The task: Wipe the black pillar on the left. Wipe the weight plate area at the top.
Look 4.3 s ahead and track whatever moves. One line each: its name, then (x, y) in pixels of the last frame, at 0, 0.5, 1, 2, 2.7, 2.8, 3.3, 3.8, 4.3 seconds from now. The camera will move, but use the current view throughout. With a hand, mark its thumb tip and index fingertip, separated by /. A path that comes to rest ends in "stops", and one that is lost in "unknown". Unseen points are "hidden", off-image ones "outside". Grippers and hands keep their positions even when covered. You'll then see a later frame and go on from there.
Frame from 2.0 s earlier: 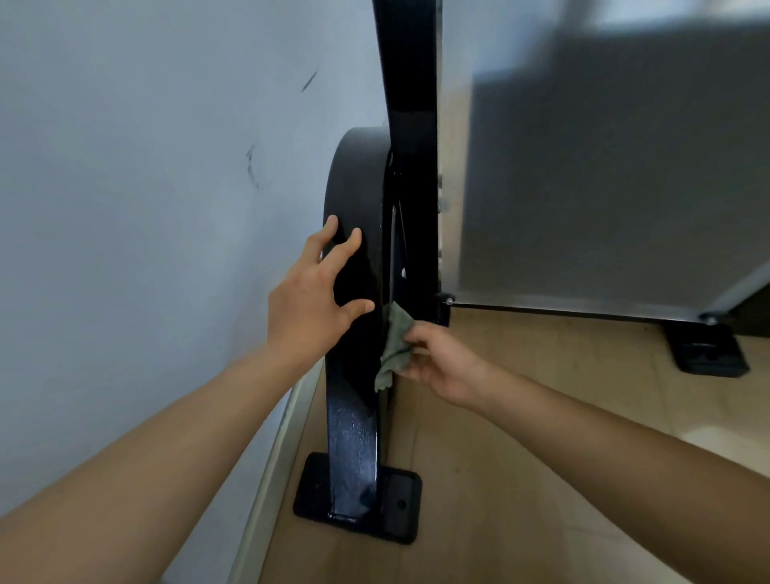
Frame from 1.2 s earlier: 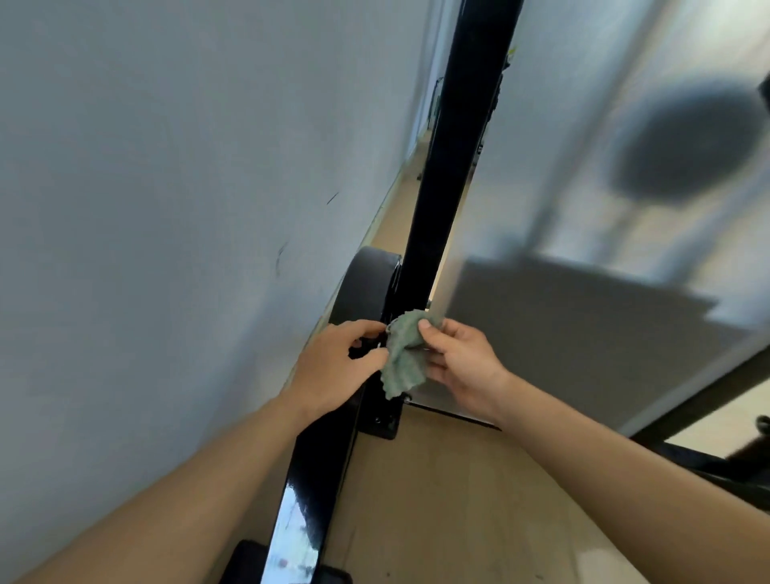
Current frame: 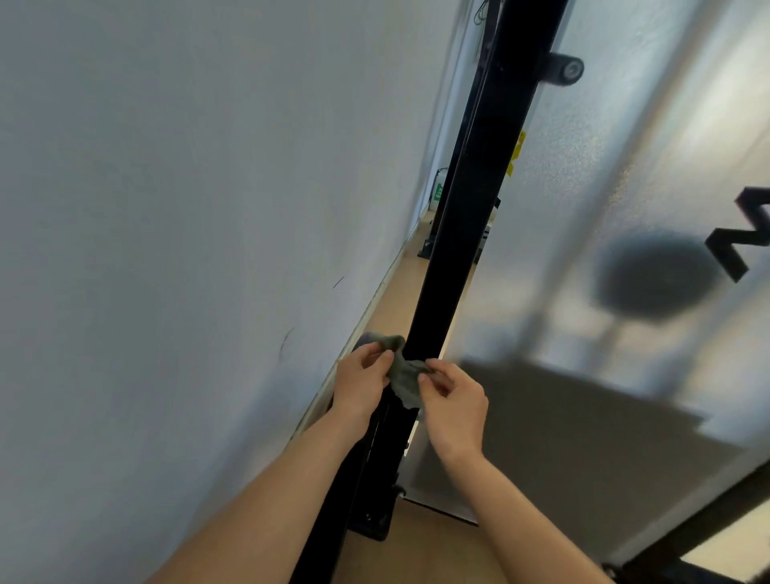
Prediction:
grey-green cleaning cloth: (401, 370) (425, 309) (455, 206) outside outside outside hidden hidden hidden
left hand: (389, 356)/(396, 347) (409, 303)/(422, 275) (447, 207)/(450, 174) outside outside unknown
right hand: (424, 377)/(424, 359) (433, 346)/(446, 295) (471, 212)/(471, 195) outside outside unknown

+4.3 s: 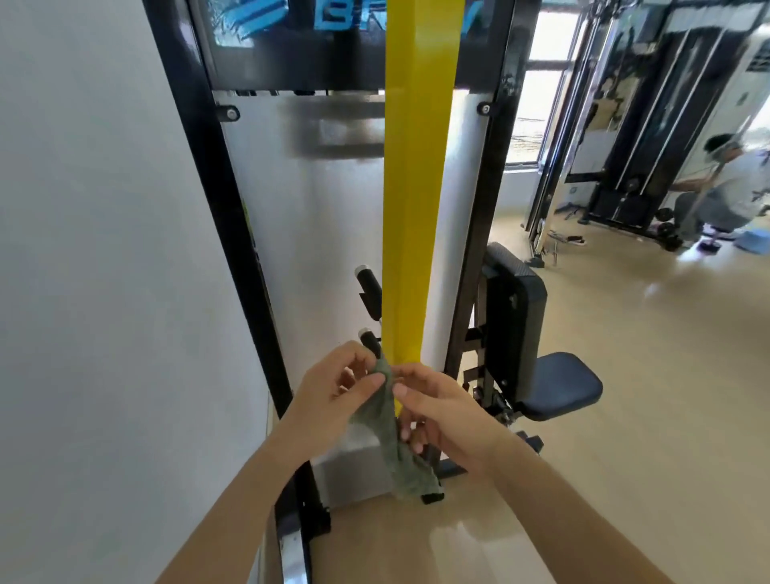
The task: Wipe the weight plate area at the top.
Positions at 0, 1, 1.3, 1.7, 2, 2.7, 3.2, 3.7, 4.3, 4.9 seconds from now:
grey-green cleaning cloth: (391, 434) (506, 119) outside outside outside outside outside outside outside outside
left hand: (379, 375)/(376, 377) (475, 74)/(464, 47) outside outside outside outside outside outside outside outside
right hand: (390, 390)/(380, 379) outside outside outside outside outside outside outside outside outside

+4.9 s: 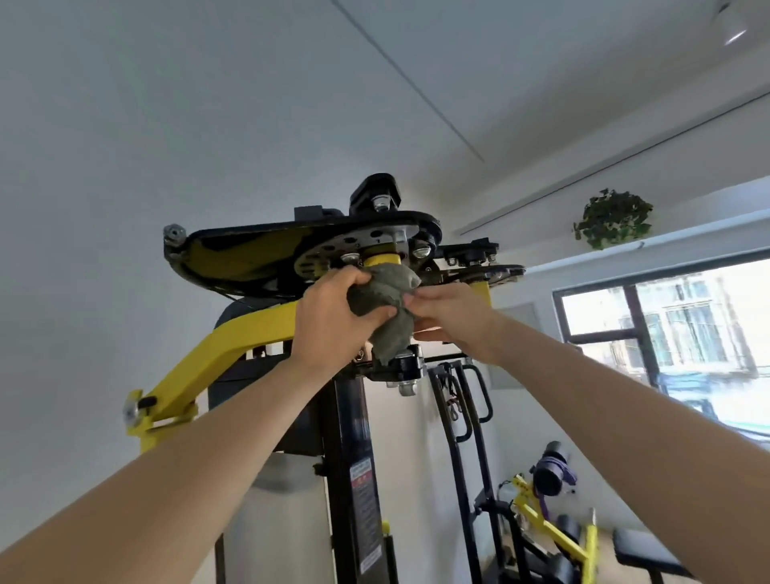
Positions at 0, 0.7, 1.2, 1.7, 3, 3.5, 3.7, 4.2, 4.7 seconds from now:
grey-green cleaning cloth: (389, 306) (389, 305) (404, 304) (430, 339) (398, 197) (352, 193) (332, 197) (339, 202) (236, 225)
left hand: (395, 310)/(372, 285) (393, 308)/(370, 282) (412, 329)/(412, 296) (438, 347)/(434, 339) (392, 201)/(400, 208) (342, 221)/(345, 210) (316, 225)/(323, 187) (328, 216)/(337, 206) (241, 226)/(226, 242)
right hand: (403, 302)/(397, 305) (402, 300)/(398, 303) (406, 312)/(392, 308) (430, 362)/(423, 351) (415, 209)/(409, 209) (415, 215)/(410, 206) (414, 220)/(410, 205) (403, 217)/(411, 214) (406, 221)/(409, 212)

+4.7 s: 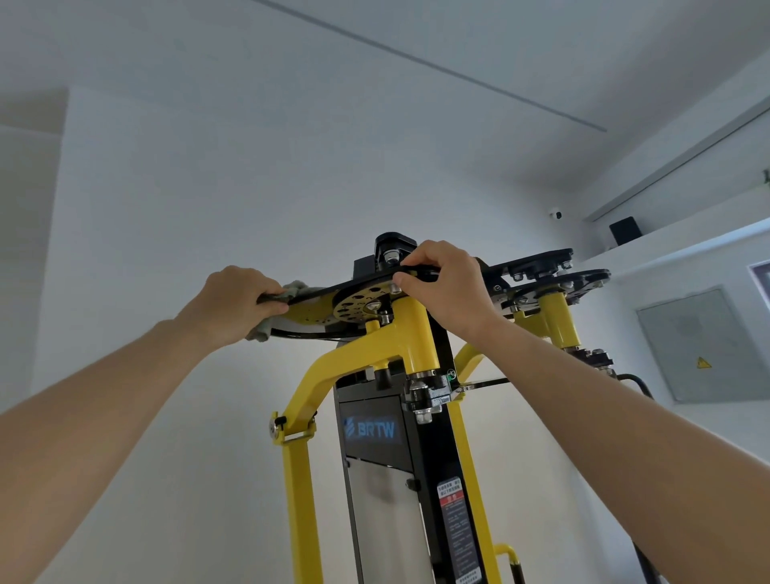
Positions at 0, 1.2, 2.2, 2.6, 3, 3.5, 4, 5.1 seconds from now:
grey-green cleaning cloth: (279, 303) (316, 334) (327, 335) (289, 325) (312, 319) (299, 332) (341, 328) (438, 361)
left hand: (283, 303)/(273, 316) (285, 326)/(308, 317) (254, 328)/(315, 316) (200, 318)/(282, 307) (222, 313)/(309, 299) (232, 317)/(298, 303) (267, 311)/(336, 310) (419, 329)/(443, 354)
right hand: (397, 276)/(402, 266) (399, 275)/(404, 265) (399, 273)/(404, 262) (399, 275)/(403, 264) (398, 276)/(401, 265) (399, 278)/(400, 266) (399, 276)/(398, 265) (443, 363)/(437, 352)

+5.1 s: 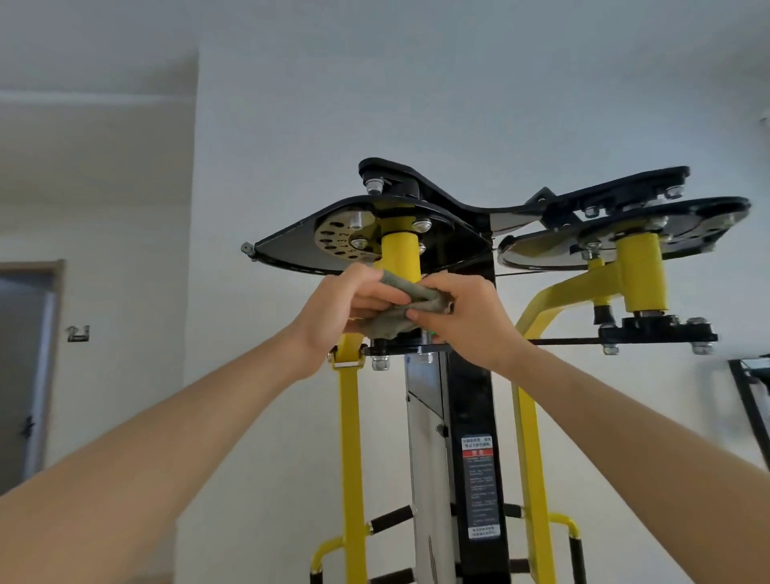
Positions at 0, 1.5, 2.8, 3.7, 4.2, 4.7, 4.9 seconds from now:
grey-green cleaning cloth: (403, 307) (452, 335) (470, 334) (485, 330) (457, 337) stops
left hand: (374, 269)/(409, 301) (389, 337)/(392, 318) (446, 348)/(424, 297) (444, 346)/(417, 295) stops
right hand: (412, 310)/(409, 297) (455, 349)/(441, 334) (476, 340)/(469, 337) (503, 332)/(496, 332) (452, 326)/(441, 329) (460, 341)/(441, 336) (465, 339)/(445, 337)

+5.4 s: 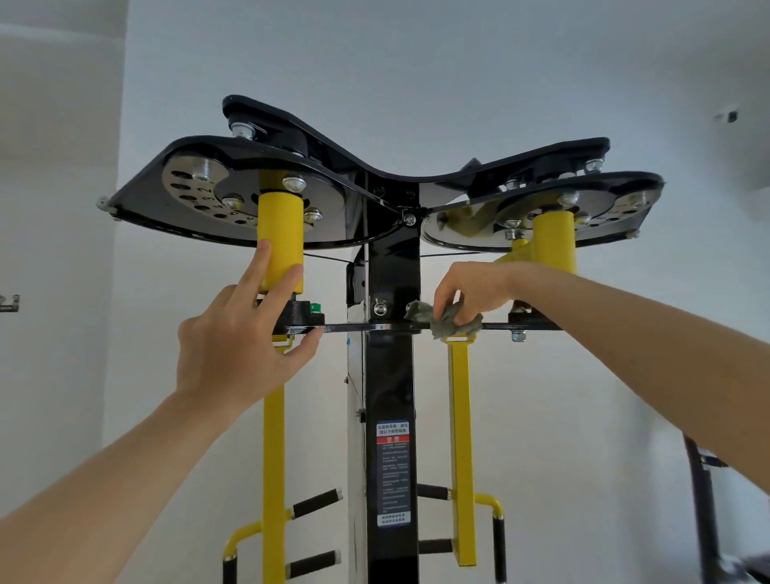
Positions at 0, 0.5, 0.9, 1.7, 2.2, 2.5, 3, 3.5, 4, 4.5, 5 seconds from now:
grey-green cleaning cloth: (442, 319) (453, 323) (412, 344) (353, 351) (328, 350) (342, 346) (377, 342) (363, 343) (474, 338) (402, 337) (335, 343)
left hand: (319, 329)/(294, 271) (318, 329)/(294, 274) (315, 328)/(290, 275) (288, 325)/(292, 271) (273, 326)/(290, 275) (274, 328)/(289, 277) (269, 332)/(288, 281) (270, 329)/(286, 279) (270, 328)/(287, 278) (270, 329)/(286, 278) (251, 337)/(285, 280)
right hand: (457, 321)/(437, 321) (459, 322)/(446, 319) (423, 360)/(411, 349) (358, 347)/(362, 345) (357, 339)/(348, 334) (362, 334)/(351, 327) (423, 338)/(387, 333) (423, 342)/(377, 336) (510, 348)/(487, 328) (439, 335)/(408, 328) (383, 326)/(339, 332)

